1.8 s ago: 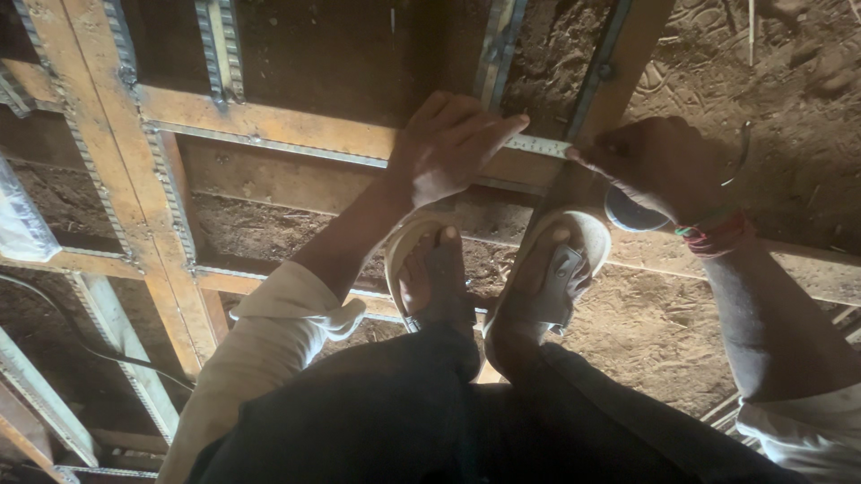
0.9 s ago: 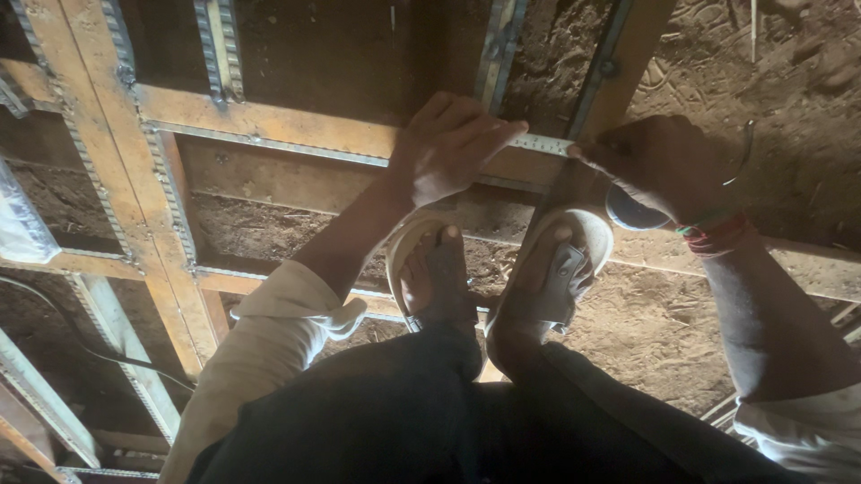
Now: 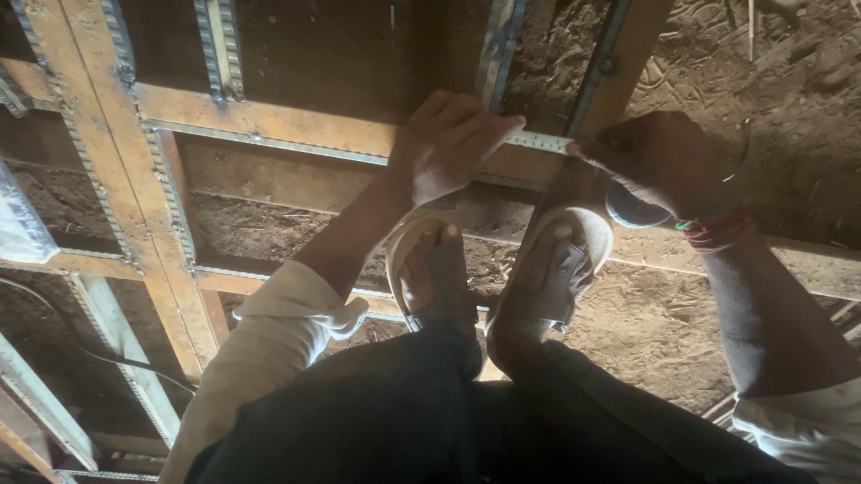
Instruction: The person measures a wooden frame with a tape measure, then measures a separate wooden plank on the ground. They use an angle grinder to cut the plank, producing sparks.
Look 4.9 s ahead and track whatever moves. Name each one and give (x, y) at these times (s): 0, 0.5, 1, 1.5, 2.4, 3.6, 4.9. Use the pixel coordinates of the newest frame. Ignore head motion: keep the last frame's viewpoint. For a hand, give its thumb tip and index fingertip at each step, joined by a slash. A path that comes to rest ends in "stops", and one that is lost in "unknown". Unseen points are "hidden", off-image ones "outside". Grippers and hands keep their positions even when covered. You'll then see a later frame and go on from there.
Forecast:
blue and white tape measure: (634, 203) (634, 203) (635, 203) (635, 203) (635, 203) (785, 37) outside
left hand: (496, 135)/(517, 118) (503, 139)/(515, 118) (501, 136)/(514, 120) (498, 134)/(513, 120) (501, 137)/(513, 120) (491, 99)/(467, 53) (519, 136)/(487, 44)
right hand: (579, 149)/(594, 152) (578, 148)/(601, 163) (578, 148)/(595, 155) (579, 148)/(592, 148) (578, 149)/(593, 150) outside outside

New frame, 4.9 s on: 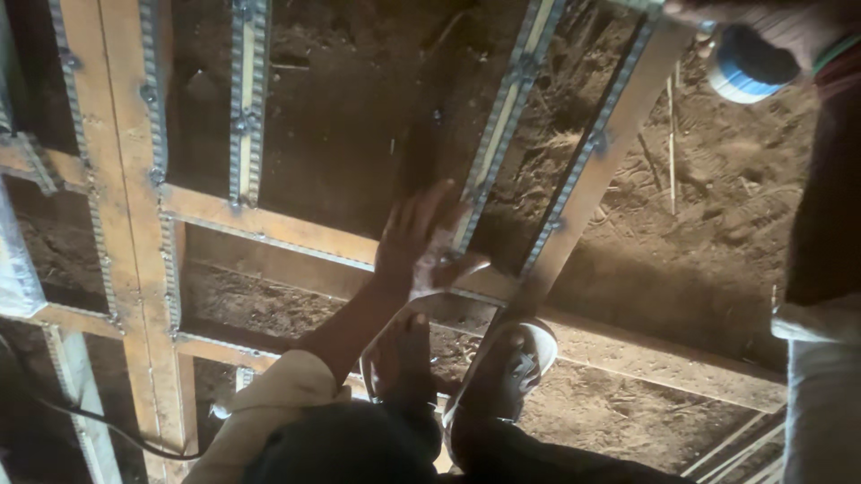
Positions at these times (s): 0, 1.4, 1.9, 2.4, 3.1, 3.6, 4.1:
right hand: (687, 13)/(693, 2) (680, 11)/outside (686, 10)/(681, 6) (686, 15)/(681, 5) (690, 12)/(680, 6) (698, 15)/outside (704, 23)/(683, 2)

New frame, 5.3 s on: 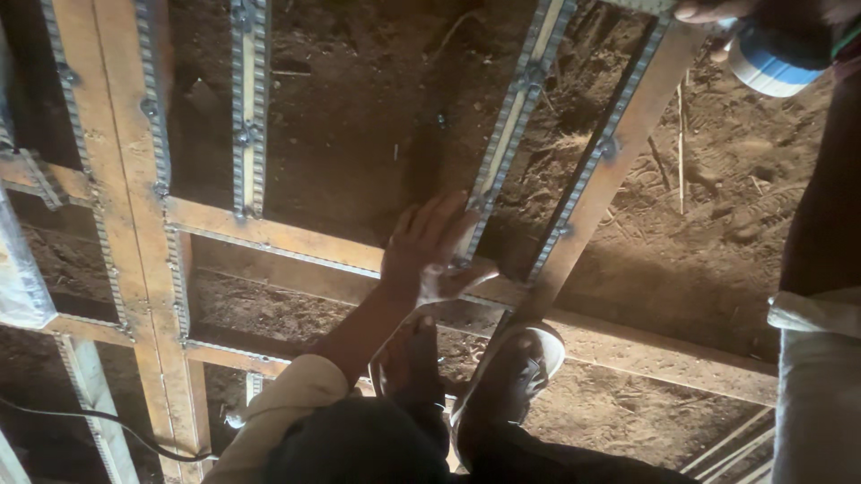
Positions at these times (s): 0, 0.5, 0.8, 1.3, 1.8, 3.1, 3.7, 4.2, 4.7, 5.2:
blue and white tape measure: (776, 60) (771, 62) (772, 62) (771, 63) (771, 63) (761, 65) stops
right hand: (701, 28)/outside (705, 28)/outside (708, 28)/outside (705, 29)/outside (702, 31)/(698, 0) (703, 31)/(695, 9) (710, 32)/(703, 13) (706, 33)/(699, 14) stops

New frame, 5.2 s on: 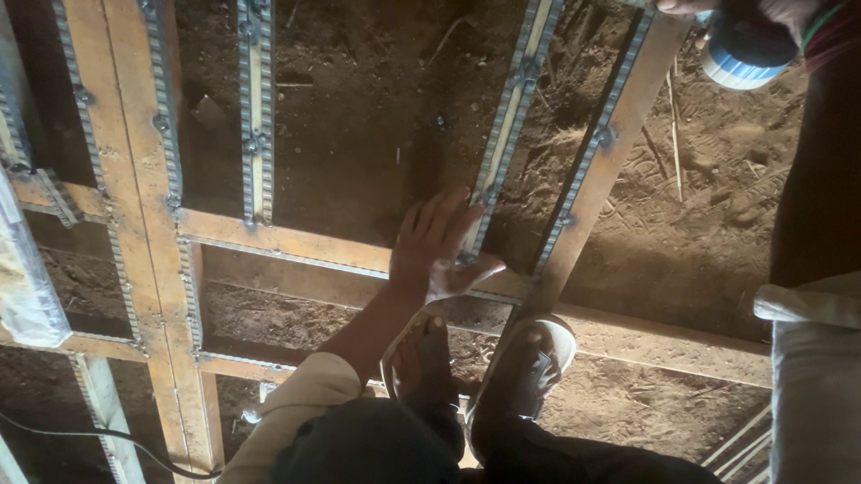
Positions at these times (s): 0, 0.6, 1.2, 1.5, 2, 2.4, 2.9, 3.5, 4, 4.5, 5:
blue and white tape measure: (745, 52) (747, 51) (747, 53) (747, 54) (749, 55) (742, 56) (703, 241) (613, 309) (613, 301) (607, 304) (601, 317)
left hand: (500, 267)/(476, 204) (499, 269)/(476, 204) (498, 267)/(476, 203) (499, 268)/(476, 204) (499, 270)/(477, 205) (497, 265)/(476, 204) (495, 270)/(472, 206) (479, 264)/(459, 205) (494, 298)/(487, 249) (494, 286)/(475, 255) (482, 267)/(479, 255)
right hand: (686, 18)/(680, 3) (686, 18)/(682, 3) (684, 17)/(680, 4) (679, 16)/(677, 4) (677, 21)/(676, 8) (679, 19)/(679, 6) (653, 208)/(645, 207) (558, 279)/(575, 284) (560, 269)/(573, 272) (561, 271)/(552, 272) (550, 284)/(565, 284)

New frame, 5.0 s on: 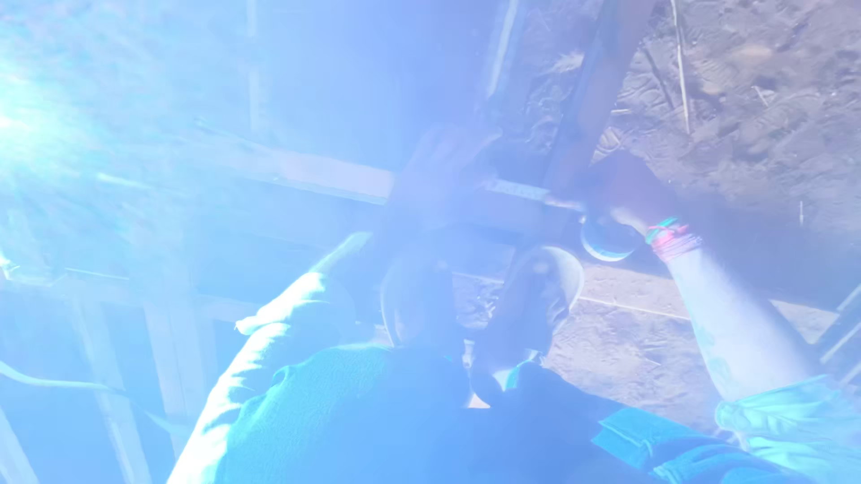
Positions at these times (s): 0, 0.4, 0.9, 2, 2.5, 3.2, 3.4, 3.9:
blue and white tape measure: (609, 235) (611, 234) (610, 235) (611, 234) (608, 234) (577, 274) (545, 273) (567, 267)
left hand: (484, 188)/(481, 176) (465, 202)/(484, 175) (490, 187)/(480, 180) (499, 210)/(486, 169) (498, 211)/(492, 161) (476, 186)/(477, 178) (421, 192)/(429, 183) (337, 190)/(335, 179)
right hand: (555, 205)/(571, 208) (562, 202)/(585, 206) (564, 193)/(585, 199) (556, 201)/(576, 204) (559, 200)/(571, 199) (554, 222)/(560, 229) (531, 217)/(539, 214) (557, 203)/(565, 201)

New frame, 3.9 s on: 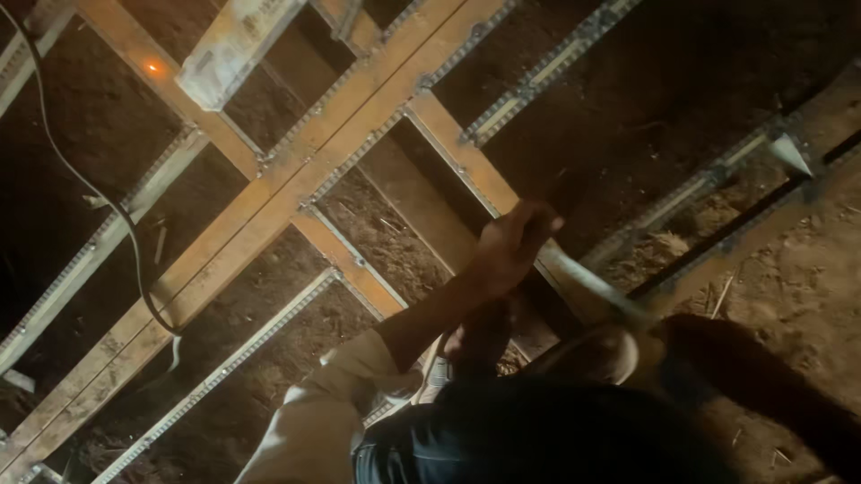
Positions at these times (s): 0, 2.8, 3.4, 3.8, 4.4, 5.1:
blue and white tape measure: (677, 376) (544, 221) (541, 220) (540, 221) (665, 115) (697, 87)
left hand: (557, 224)/(550, 215) (372, 126)/(355, 109) (369, 123)/(360, 114) unknown
right hand: (665, 330)/(656, 332) (524, 187)/(522, 201) (520, 183)/(518, 198) (519, 188)/(515, 193) (657, 75)/(650, 76) (689, 44)/(676, 64)

